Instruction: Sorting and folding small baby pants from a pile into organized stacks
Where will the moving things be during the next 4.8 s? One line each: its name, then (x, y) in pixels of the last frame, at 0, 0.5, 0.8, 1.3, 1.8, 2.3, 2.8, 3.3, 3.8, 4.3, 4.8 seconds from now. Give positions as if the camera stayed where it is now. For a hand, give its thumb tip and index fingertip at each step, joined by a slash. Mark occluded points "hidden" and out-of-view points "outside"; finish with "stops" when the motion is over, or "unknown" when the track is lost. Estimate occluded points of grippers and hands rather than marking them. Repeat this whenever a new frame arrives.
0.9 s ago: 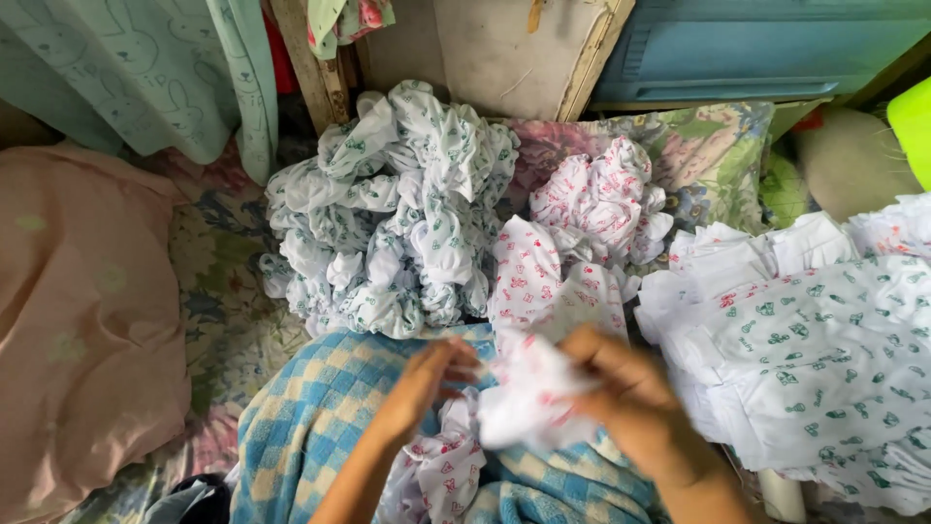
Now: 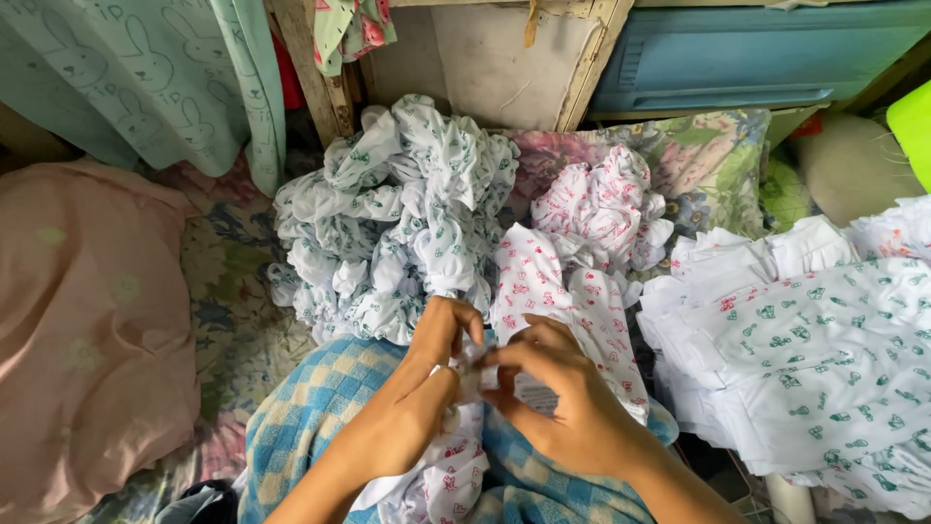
white baby pants with pink print: (487, 381) (505, 401) (538, 396) (599, 421) (619, 441) (622, 316) (588, 276) (578, 305) (567, 316) (562, 298) hidden
stack of printed white baby pants: (564, 313) (564, 313) (564, 313) (564, 313) (564, 313) (564, 313) (564, 313) (564, 313) (564, 313) (630, 292) (642, 214)
left hand: (446, 381)/(475, 350) (463, 378)/(490, 375) (434, 424)/(453, 439) (412, 367)/(403, 368) (459, 516)/(464, 500) (510, 205)/(513, 205) (529, 347)/(544, 342) (521, 369)/(532, 362) (551, 434)/(557, 370) (566, 379)/(546, 363) (684, 145)/(682, 134)
right hand: (487, 401)/(488, 356) (538, 400)/(562, 391) (609, 398)/(622, 384) (858, 465)/(844, 449) (756, 419)/(745, 415) (828, 233)/(815, 216) (694, 358)/(684, 344) (649, 393)/(643, 376) (605, 434)/(577, 376) (588, 393)/(568, 346) (741, 179)/(740, 167)

